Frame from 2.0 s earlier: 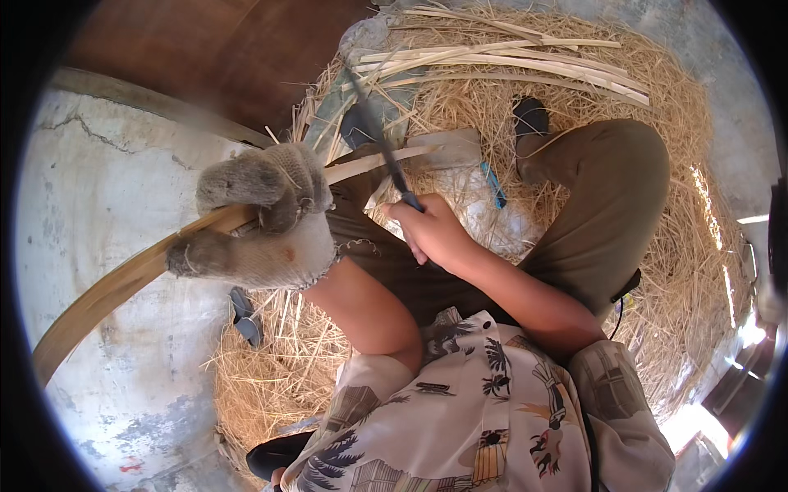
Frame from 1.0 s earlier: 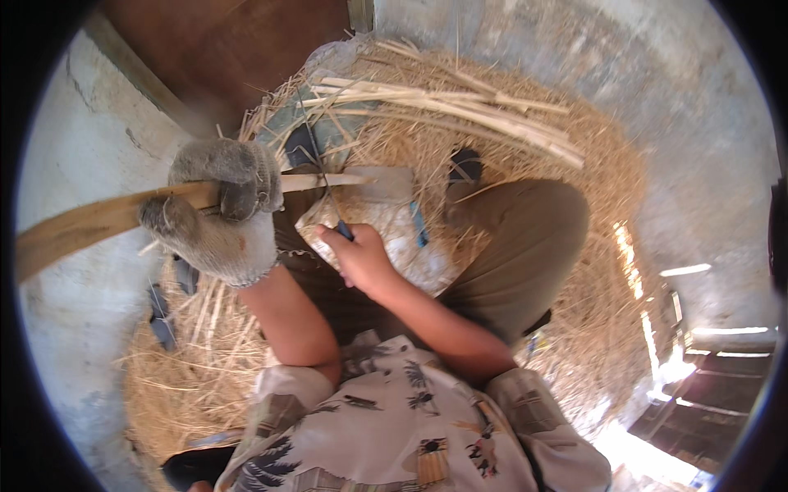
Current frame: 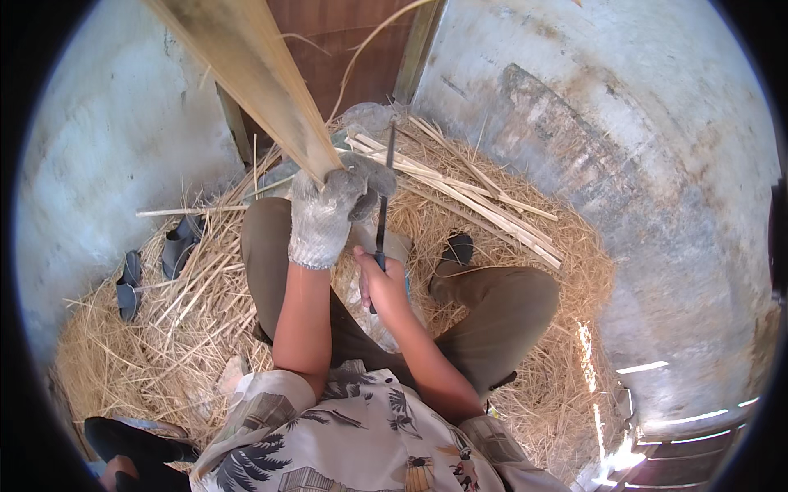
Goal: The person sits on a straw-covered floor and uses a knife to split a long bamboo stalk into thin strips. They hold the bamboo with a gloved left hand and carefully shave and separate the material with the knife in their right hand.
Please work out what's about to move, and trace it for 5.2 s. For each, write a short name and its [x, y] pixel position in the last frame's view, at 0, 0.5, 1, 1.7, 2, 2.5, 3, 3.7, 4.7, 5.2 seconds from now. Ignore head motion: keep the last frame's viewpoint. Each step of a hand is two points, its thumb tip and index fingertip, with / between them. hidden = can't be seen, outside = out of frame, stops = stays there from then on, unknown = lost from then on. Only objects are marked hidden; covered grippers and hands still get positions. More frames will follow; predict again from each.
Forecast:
long bamboo strip: [295, 129] [362, 43] [419, 75] [406, 88] [412, 98] [391, 94] [406, 100] [413, 99] [422, 97] [432, 97]
long black knife: [383, 215] [421, 170] [399, 209] [435, 204] [427, 204] [430, 211] [439, 202] [391, 230] [403, 228] [450, 227]
left hand: [352, 170]/[357, 168] [390, 79]/[394, 101] [425, 114]/[426, 124] [410, 131]/[414, 132] [422, 139]/[424, 141] [407, 133]/[408, 154] [417, 142]/[422, 151] [423, 132]/[420, 129] [441, 130]/[448, 136] [448, 138]/[455, 147]
right hand: [359, 249]/[368, 282] [396, 206]/[401, 235] [388, 227]/[386, 249] [395, 231]/[396, 252] [401, 227]/[403, 253] [400, 233]/[399, 260] [400, 232]/[397, 257] [368, 253]/[377, 270] [375, 251]/[380, 270] [398, 243]/[396, 262]

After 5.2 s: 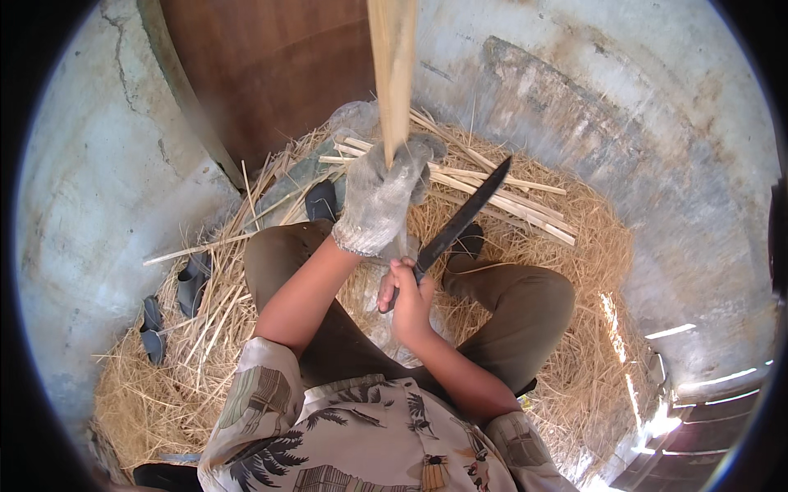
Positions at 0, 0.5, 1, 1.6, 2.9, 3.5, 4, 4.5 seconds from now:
long bamboo strip: [394, 105] [358, 107] [356, 109] [342, 99] [338, 97] [326, 92] stops
long black knife: [447, 234] [426, 233] [398, 245] [409, 230] [407, 242] [445, 214] [447, 228] [422, 231]
left hand: [421, 149]/[432, 155] [389, 147]/[402, 152] [393, 154]/[403, 157] [382, 143]/[395, 148] [373, 136]/[393, 144] [356, 127]/[383, 148] [360, 128]/[386, 145] [350, 125]/[381, 144]
right hand: [395, 261]/[397, 279] [389, 258]/[396, 283] [373, 265]/[383, 286] [385, 257]/[401, 280] [381, 261]/[394, 278] [390, 257]/[404, 278] [395, 261]/[407, 282] [380, 268]/[394, 290]

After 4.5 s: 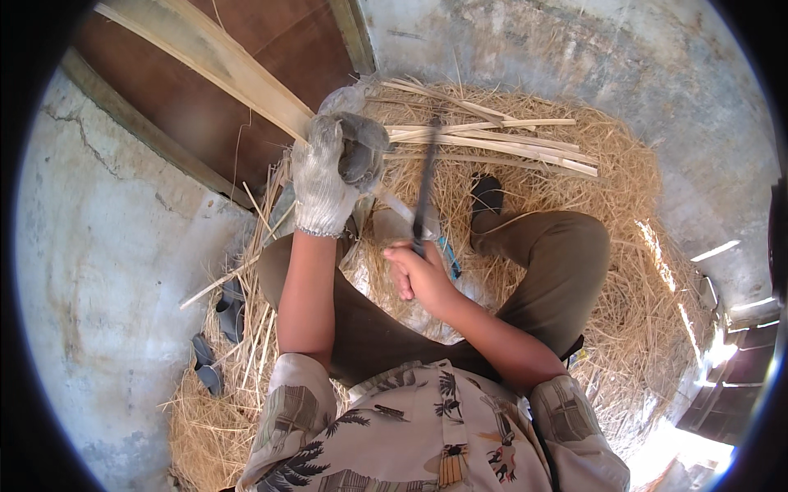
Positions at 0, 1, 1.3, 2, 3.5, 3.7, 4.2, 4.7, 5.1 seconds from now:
long bamboo strip: [273, 103] [257, 118] [241, 113] [232, 122] [245, 111] [251, 113] [246, 117] [241, 131] [233, 136]
long black knife: [422, 203] [422, 230] [388, 221] [408, 196] [385, 221] [391, 213] [417, 202] [439, 196] [406, 203]
left hand: [305, 121]/[346, 129] [312, 127]/[332, 118] [296, 125]/[322, 118] [286, 130]/[299, 118] [282, 105]/[317, 93] [288, 108]/[320, 95] [292, 111]/[318, 99] [268, 148]/[313, 131] [255, 155]/[320, 143]
right hand: [389, 252]/[409, 271] [402, 230]/[406, 241] [383, 254]/[392, 271] [388, 244]/[390, 262] [380, 256]/[385, 268] [382, 251]/[386, 265] [394, 239]/[397, 251] [400, 234]/[408, 256] [388, 240]/[397, 262]

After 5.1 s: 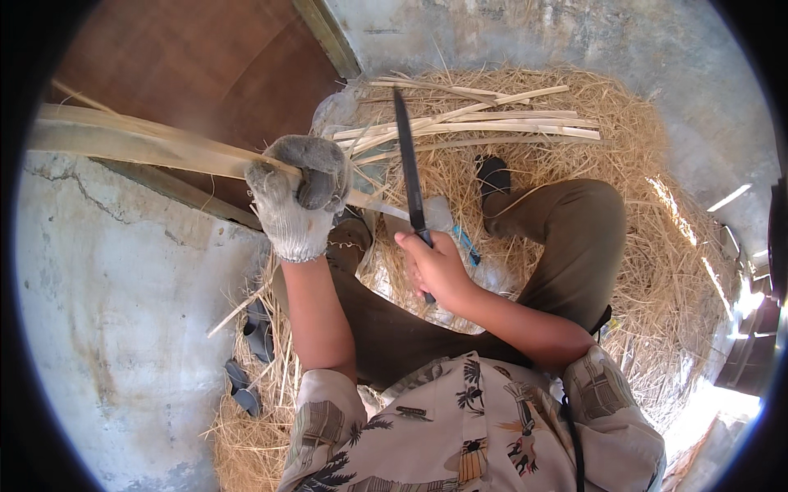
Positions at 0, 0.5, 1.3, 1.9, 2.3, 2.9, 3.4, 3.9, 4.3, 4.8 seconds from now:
long bamboo strip: [222, 160] [217, 151] [206, 146] [222, 160] [202, 181] [203, 146] [214, 143] [207, 179] [204, 182] [212, 189]
long black knife: [414, 197] [411, 185] [403, 210] [428, 192] [421, 193] [414, 224] [404, 243] [400, 236] [410, 223] [433, 220]
left hand: [246, 175]/[311, 151] [246, 168]/[312, 143] [236, 139]/[285, 122] [248, 173]/[307, 179] [219, 194]/[282, 203] [225, 135]/[278, 124] [252, 134]/[280, 124] [217, 184]/[276, 202] [217, 201]/[281, 210] [223, 203]/[283, 208]
right hand: [401, 237]/[413, 258] [399, 232]/[414, 248] [401, 249]/[413, 262] [408, 234]/[422, 254] [402, 239]/[413, 258] [400, 261]/[418, 275] [402, 263]/[413, 278] [395, 265]/[413, 284] [398, 256]/[408, 272] [402, 255]/[421, 276]

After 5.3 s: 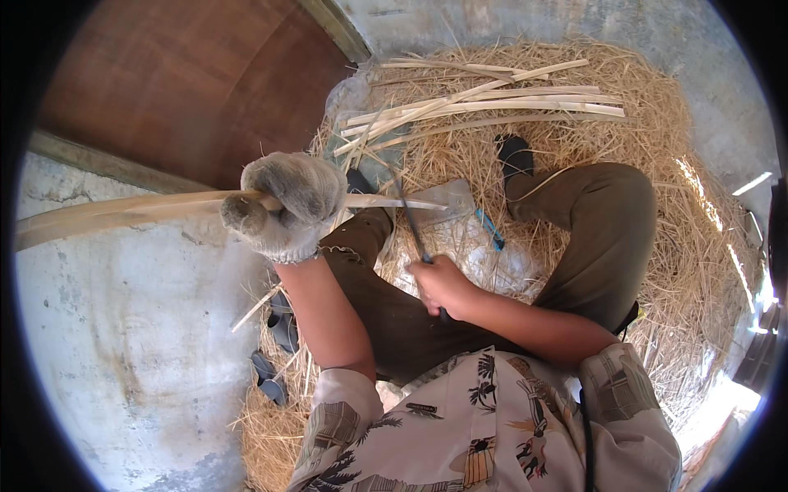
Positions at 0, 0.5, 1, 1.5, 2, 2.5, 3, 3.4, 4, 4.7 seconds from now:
long bamboo strip: [203, 203] [200, 206] [193, 234] [192, 224] [188, 222] [189, 223] [196, 218] [194, 212] [198, 200] [197, 194]
long black knife: [415, 236] [414, 229] [399, 224] [423, 237] [402, 237] [400, 232] [404, 210] [406, 221] [413, 212] [422, 210]
left hand: [214, 219]/[289, 214] [205, 230]/[292, 216] [220, 227]/[257, 230] [229, 225]/[256, 227] [217, 251]/[259, 232] [201, 250]/[254, 228] [197, 259]/[270, 233] [195, 250]/[267, 226] [191, 234]/[269, 215] [198, 230]/[266, 199]
right hand: [412, 261]/[425, 285] [407, 259]/[417, 279] [404, 268]/[415, 284] [412, 258]/[421, 277] [403, 273]/[414, 289] [396, 266]/[411, 284] [400, 258]/[414, 276] [404, 262]/[411, 274] [412, 247]/[423, 254] [421, 241]/[425, 245]

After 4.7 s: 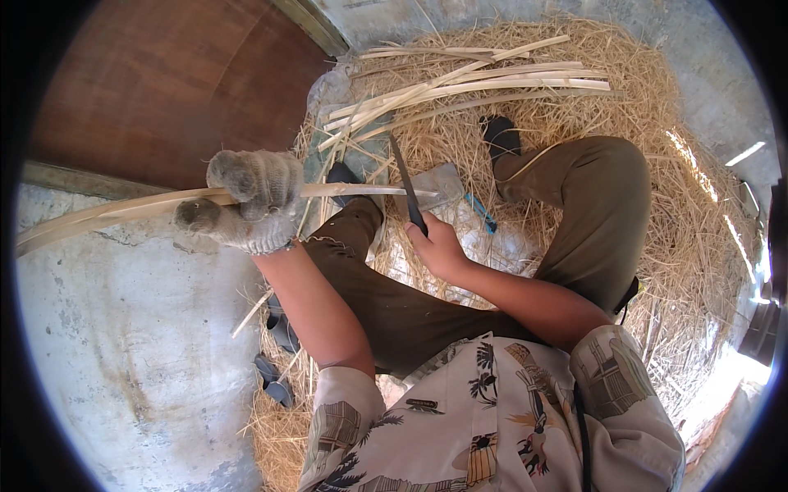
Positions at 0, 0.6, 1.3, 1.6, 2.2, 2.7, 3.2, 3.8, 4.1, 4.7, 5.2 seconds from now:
long bamboo strip: [172, 200] [168, 163] [170, 192] [174, 184] [170, 187] [171, 184] [173, 183] [181, 189] stops
long black knife: [410, 197] [411, 177] [407, 186] [409, 204] [406, 216] [420, 215] [408, 199] [427, 177] [419, 216] [411, 182] [422, 183]
left hand: [177, 237]/[241, 199] [194, 142]/[246, 114] [179, 204]/[253, 188] [182, 204]/[260, 185] [177, 209]/[250, 179] [181, 208]/[254, 176] [184, 206]/[252, 178] [192, 202]/[268, 191] [188, 197]/[262, 191] [188, 199]/[267, 184] [187, 197]/[266, 181]
right hand: [411, 228]/[416, 232] [402, 237]/[407, 248] [404, 222]/[412, 240] [405, 234]/[416, 253] [402, 237]/[411, 254] [408, 235]/[419, 257] [406, 232]/[418, 254] [411, 227]/[417, 252] [407, 239]/[418, 260] [405, 234]/[414, 259] [408, 226]/[414, 249]

